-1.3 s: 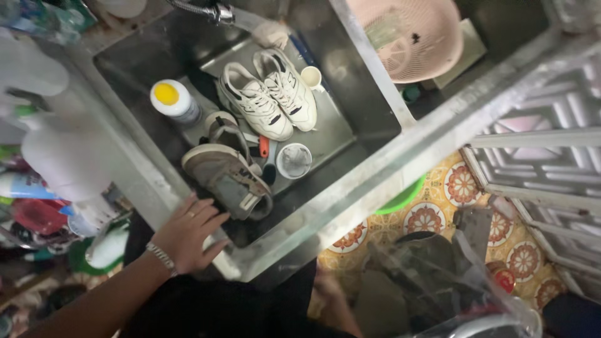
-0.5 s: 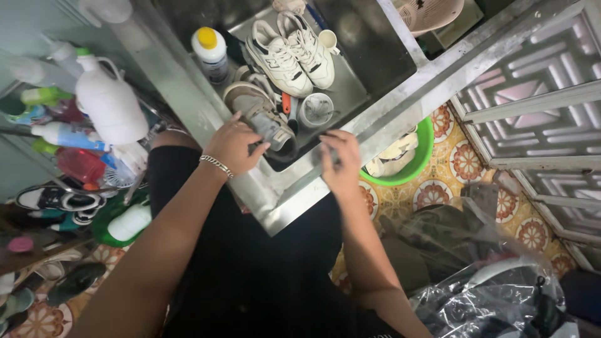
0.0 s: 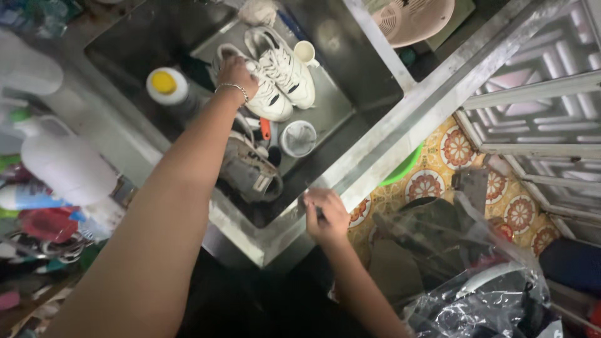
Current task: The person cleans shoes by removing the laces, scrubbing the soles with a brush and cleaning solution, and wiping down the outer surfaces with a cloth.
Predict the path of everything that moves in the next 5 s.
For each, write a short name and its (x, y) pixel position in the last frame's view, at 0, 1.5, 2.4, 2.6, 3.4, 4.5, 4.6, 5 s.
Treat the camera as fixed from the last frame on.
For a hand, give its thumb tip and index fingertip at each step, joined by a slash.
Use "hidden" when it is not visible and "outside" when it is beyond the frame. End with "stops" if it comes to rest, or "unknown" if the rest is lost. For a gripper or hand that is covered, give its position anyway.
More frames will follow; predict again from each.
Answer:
white sneaker with dark accents: (255, 86) outside outside outside outside outside outside outside
white shoelace: (261, 86) outside outside outside outside outside outside outside
left hand: (257, 69)/(248, 52) (238, 285)/(262, 259) (233, 274)/(275, 257) (249, 286)/(281, 269) (232, 281)/(271, 258) (257, 279)/(265, 252) (261, 280)/(267, 257) (255, 283)/(264, 267)
right hand: (310, 197)/(308, 198) (289, 279)/(295, 274) (283, 274)/(285, 269) (285, 270)/(286, 266) (313, 268)/(317, 264) (255, 286)/(263, 277) (257, 285)/(268, 276) outside/(270, 330)

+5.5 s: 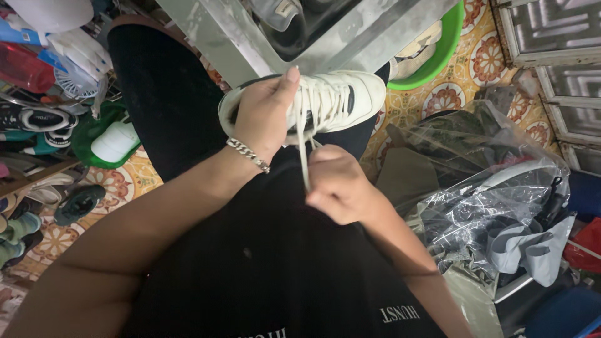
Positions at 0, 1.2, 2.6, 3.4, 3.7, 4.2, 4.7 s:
white sneaker with dark accents: (305, 103) (307, 115) (310, 112) (303, 85) (300, 87) (308, 98) (308, 106)
white shoelace: (310, 117) (333, 117) (335, 101) (319, 79) (325, 72) (346, 92) (354, 98)
left hand: (295, 70)/(312, 93) (296, 125)/(315, 101) (294, 120)/(319, 95) (298, 112)/(305, 75) (294, 108)/(301, 76) (295, 114)/(305, 80) (294, 113)/(313, 85)
right hand: (302, 199)/(316, 197) (379, 75)/(366, 105) (418, 30)/(424, 25) (359, 116)/(339, 125) (369, 129)/(327, 87) (363, 99)/(393, 42) (406, 66)/(443, 95)

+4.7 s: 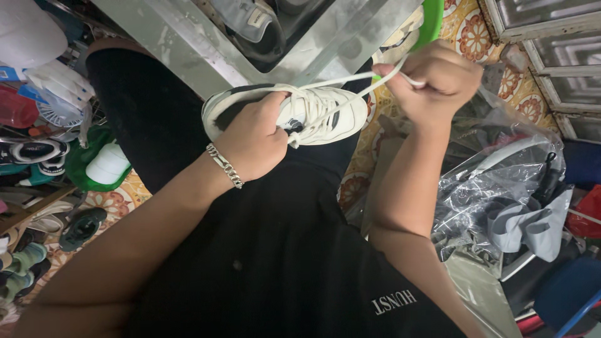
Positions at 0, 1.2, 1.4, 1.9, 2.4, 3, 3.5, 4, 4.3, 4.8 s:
white sneaker with dark accents: (289, 115) (281, 95) (289, 74) (282, 53) outside outside outside outside outside outside
white shoelace: (333, 101) (305, 94) (303, 87) (306, 82) (288, 39) outside (278, 46) (261, 23) (227, 24) (265, 18)
left hand: (275, 124)/(291, 93) (285, 136)/(271, 94) (280, 123)/(269, 84) (281, 99)/(285, 100) (258, 60)/(260, 34) (243, 44)/(250, 7) (260, 39)/(265, 16) (222, 25)/outside (218, 20)/outside (261, 69)/(261, 38)
right hand: (379, 65)/(420, 89) (296, 126)/(303, 126) (296, 123)/(300, 125) (318, 120)/(334, 136) (381, 80)/(372, 99) (251, 15)/(256, 13) (304, 46)/(326, 88) (390, 36)/(387, 67) (318, 82)/(333, 57) (252, 44)/(258, 32)

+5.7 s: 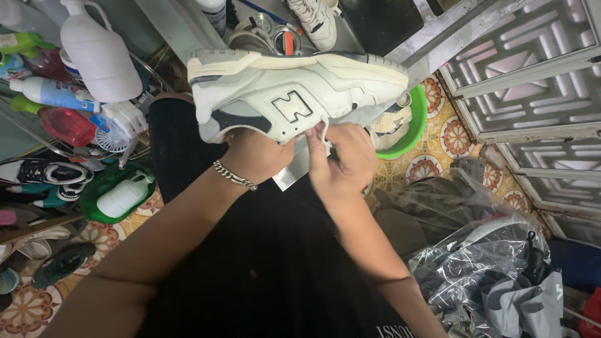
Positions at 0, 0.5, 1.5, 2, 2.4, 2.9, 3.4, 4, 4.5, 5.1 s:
white sneaker with dark accents: (296, 94) (287, 95) (299, 152) (328, 104) (324, 94) outside (307, 47) (270, 79) (287, 68) (269, 70)
white shoelace: (325, 130) (315, 138) (375, 189) (348, 209) (341, 207) (319, 106) (305, 84) (319, 110) (342, 104) (336, 105)
left hand: (294, 129)/(303, 113) (290, 128)/(298, 106) (298, 173)/(299, 148) (321, 137)/(324, 123) (310, 135)/(317, 118) (173, 65)/(154, 28) (305, 145)/(302, 86) (282, 140)/(288, 121) (291, 140)/(295, 124) (276, 138)/(283, 124)
right hand: (308, 128)/(318, 128) (324, 178)/(311, 183) (548, 143)/(562, 143) (335, 123)/(349, 118) (331, 134)/(335, 139) (487, 127)/(481, 153) (340, 92)/(357, 80) (317, 117)/(348, 126) (381, 106)/(398, 137) (504, 157)/(454, 168)

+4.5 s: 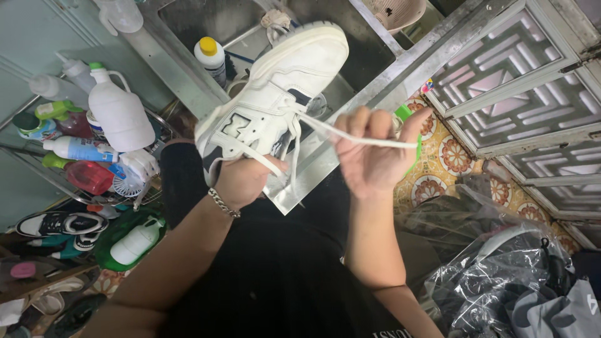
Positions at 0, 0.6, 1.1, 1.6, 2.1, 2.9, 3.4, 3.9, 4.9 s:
white sneaker with dark accents: (269, 101) (255, 104) (253, 104) (241, 99) (272, 140) (256, 139) (284, 178) (286, 181) (286, 176)
white shoelace: (315, 125) (319, 129) (317, 137) (289, 141) (286, 169) (299, 162) (306, 195) (360, 192) (347, 196)
left hand: (280, 163)/(281, 148) (266, 162)/(271, 150) (271, 162)/(272, 145) (256, 149)/(250, 122) (288, 188)/(294, 155) (278, 150)/(285, 147) (298, 167)/(303, 173) (297, 163)/(296, 177) (299, 172)/(295, 167)
right hand: (346, 123)/(368, 148) (474, 159)/(432, 175) (474, 177)/(424, 196) (359, 177)/(367, 161) (307, 147)/(314, 143) (325, 176)/(310, 184) (346, 184)/(343, 158) (498, 112)/(527, 117) (398, 125)/(428, 112)

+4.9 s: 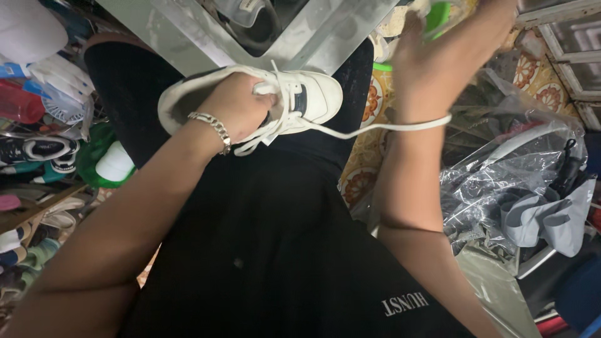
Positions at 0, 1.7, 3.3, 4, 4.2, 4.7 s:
white sneaker with dark accents: (258, 101) (243, 99) (223, 97) outside outside outside
white shoelace: (338, 133) (381, 99) outside (293, 103) (295, 105) (343, 62)
left hand: (276, 96)/(271, 88) (263, 94)/(259, 87) (263, 89)/(263, 77) outside outside (315, 61)/(326, 92)
right hand: (424, 13)/outside (473, 72)/(510, 51) outside (364, 110)/(350, 122) (352, 108)/(346, 121) (432, 30)/(397, 18)

